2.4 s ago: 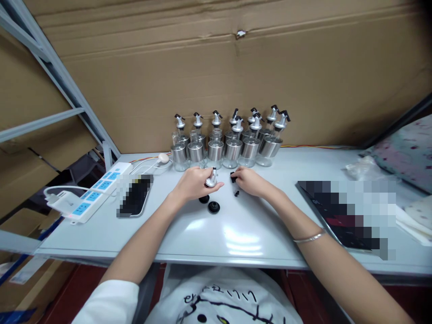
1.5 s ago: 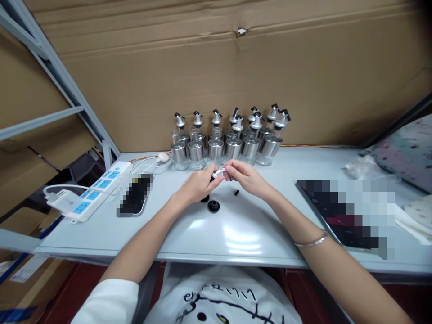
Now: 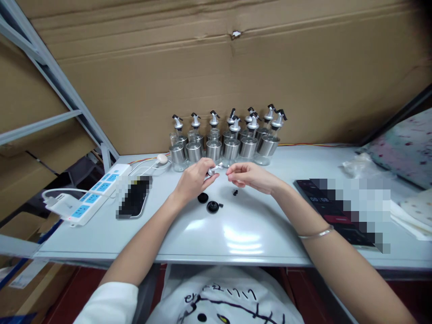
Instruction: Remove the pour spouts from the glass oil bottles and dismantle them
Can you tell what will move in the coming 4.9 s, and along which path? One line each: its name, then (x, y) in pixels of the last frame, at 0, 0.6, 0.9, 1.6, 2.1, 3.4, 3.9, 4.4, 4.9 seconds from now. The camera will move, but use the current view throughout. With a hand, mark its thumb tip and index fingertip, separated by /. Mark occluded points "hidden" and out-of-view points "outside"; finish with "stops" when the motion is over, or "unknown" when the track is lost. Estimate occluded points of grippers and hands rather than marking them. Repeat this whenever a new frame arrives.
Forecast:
silver pour spout: (211, 172) (211, 173) (211, 172) (211, 172) (211, 173) (211, 172) (219, 173) (222, 176) (222, 176)
small black spout cap: (221, 205) (220, 201) (230, 179) (236, 189) hidden (236, 191) stops
left hand: (217, 175)/(215, 168) (217, 175)/(215, 170) (217, 175)/(215, 170) (217, 175)/(215, 169) (218, 176)/(215, 170) (219, 176)/(215, 170) (224, 180)/(221, 168) (228, 185)/(229, 167) (222, 180)/(227, 170)
right hand: (228, 179)/(228, 177) (227, 200)/(222, 204) (235, 185)/(233, 185) (241, 197)/(233, 192) (231, 197)/(231, 196) (236, 189)/(235, 193) (228, 180)/(227, 181) (224, 172)/(222, 176) (221, 176)/(228, 173)

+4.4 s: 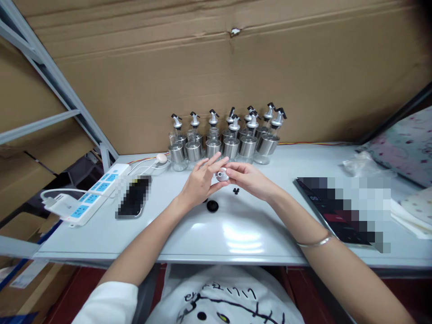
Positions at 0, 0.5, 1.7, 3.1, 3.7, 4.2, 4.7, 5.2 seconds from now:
silver pour spout: (221, 176) (221, 176) (212, 169) stops
left hand: (228, 184)/(229, 167) (222, 179)/(227, 169) (221, 175)/(220, 166) (220, 177)/(219, 167) (217, 175)/(216, 168) (218, 177)/(215, 170) (216, 177)/(220, 167) (218, 179)/(219, 166)

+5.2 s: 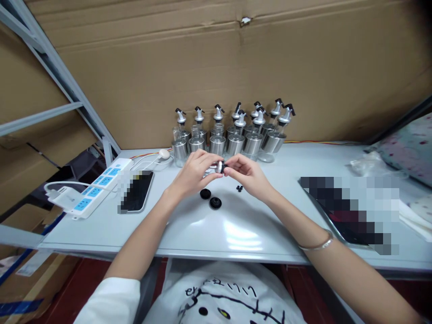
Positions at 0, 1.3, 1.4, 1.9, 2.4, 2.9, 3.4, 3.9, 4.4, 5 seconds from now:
silver pour spout: (216, 167) (214, 166) (214, 168) (213, 167) (200, 162) (205, 171) (206, 173) (210, 173) stops
black ribbed stopper: (224, 167) (225, 168) (223, 168) (224, 167) (229, 163) (230, 164) (221, 177) (214, 193) (216, 196) (217, 196)
left hand: (223, 176)/(223, 163) (222, 171)/(223, 164) (223, 174)/(223, 164) (221, 175)/(222, 161) (209, 167)/(209, 156) (213, 178)/(211, 170) (212, 178)/(214, 165) (212, 178)/(216, 169) (212, 179)/(215, 169) (214, 175)/(215, 165)
right hand: (224, 170)/(226, 168) (224, 174)/(226, 166) (226, 169)/(226, 166) (225, 171)/(227, 166) (230, 166)/(231, 161) (231, 164)/(231, 161) (224, 179)/(221, 177) (217, 196)/(213, 194) (215, 205)/(211, 196) (230, 164)/(230, 163)

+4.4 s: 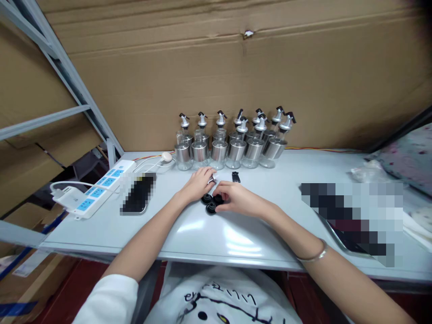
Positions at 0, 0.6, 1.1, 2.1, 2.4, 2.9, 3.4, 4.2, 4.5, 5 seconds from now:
glass oil bottle with steel sleeve: (236, 151) (236, 151) (236, 150) (261, 163) (264, 166) (264, 169) (256, 174) stops
silver pour spout: (242, 127) (242, 127) (241, 125) (225, 163) (228, 168) (230, 178) (223, 176) stops
black spout lever: (244, 120) (244, 120) (244, 118) (220, 161) (224, 164) (226, 176) (219, 173) stops
left hand: (214, 182)/(217, 173) (216, 179)/(217, 169) (216, 175)/(215, 160) (232, 179)/(227, 158) (239, 179)/(234, 162) (236, 184)/(237, 170) (234, 181)/(230, 170) stops
right hand: (217, 209)/(212, 200) (232, 168)/(232, 168) (237, 140)/(241, 130) (234, 168)/(225, 159) (235, 176)/(226, 161) (232, 183)/(226, 173) (229, 184)/(224, 178) (233, 178)/(226, 171) stops

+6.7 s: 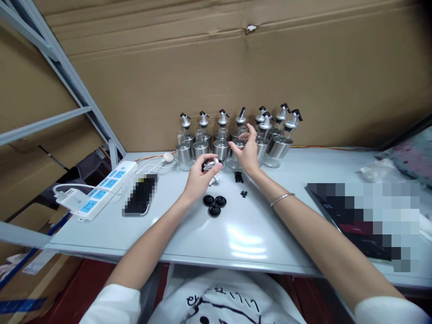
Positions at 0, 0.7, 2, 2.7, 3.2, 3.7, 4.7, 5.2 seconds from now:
silver pour spout: (212, 164) (213, 164) (216, 166) (215, 170) (218, 178) (227, 187) (217, 181) (218, 182)
black spout lever: (206, 165) (207, 165) (209, 170) (213, 171) (219, 171) (232, 176) (251, 182) (244, 178)
left hand: (222, 164)/(218, 159) (222, 165)/(219, 159) (224, 169)/(222, 162) (227, 175)/(222, 163) (225, 187)/(226, 185) (231, 191)/(226, 193) (222, 184)/(218, 185) (222, 185)/(218, 185)
right hand: (231, 143)/(247, 124) (241, 147)/(257, 128) (278, 146)/(293, 135) (231, 168)/(227, 157) (222, 181)/(218, 164) (235, 165)/(233, 173) (259, 178)/(251, 179) (247, 175)/(241, 169)

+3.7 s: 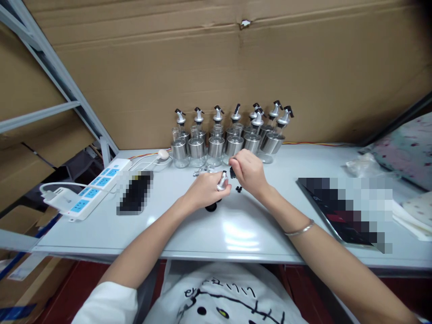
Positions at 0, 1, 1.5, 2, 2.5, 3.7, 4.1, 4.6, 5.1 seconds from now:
silver pour spout: (222, 182) (212, 177) stops
black spout lever: (227, 171) (245, 178) (239, 173) (237, 174) (237, 174) (237, 176) (238, 177) (237, 179) (240, 176)
left hand: (226, 186)/(221, 188) (217, 180)/(213, 181) (217, 180)/(213, 181) (218, 181)/(213, 181) (217, 181)/(213, 181) (217, 182)/(214, 182) (217, 183)/(213, 182) (218, 183)/(214, 183) (215, 181)/(214, 175)
right hand: (230, 160)/(228, 168) (253, 173)/(246, 175) (241, 171)/(235, 165) (235, 171)/(232, 170) (233, 169)/(231, 170) (238, 173)/(235, 172) (236, 171)/(235, 172) (231, 172)/(235, 173) (235, 163)/(235, 164)

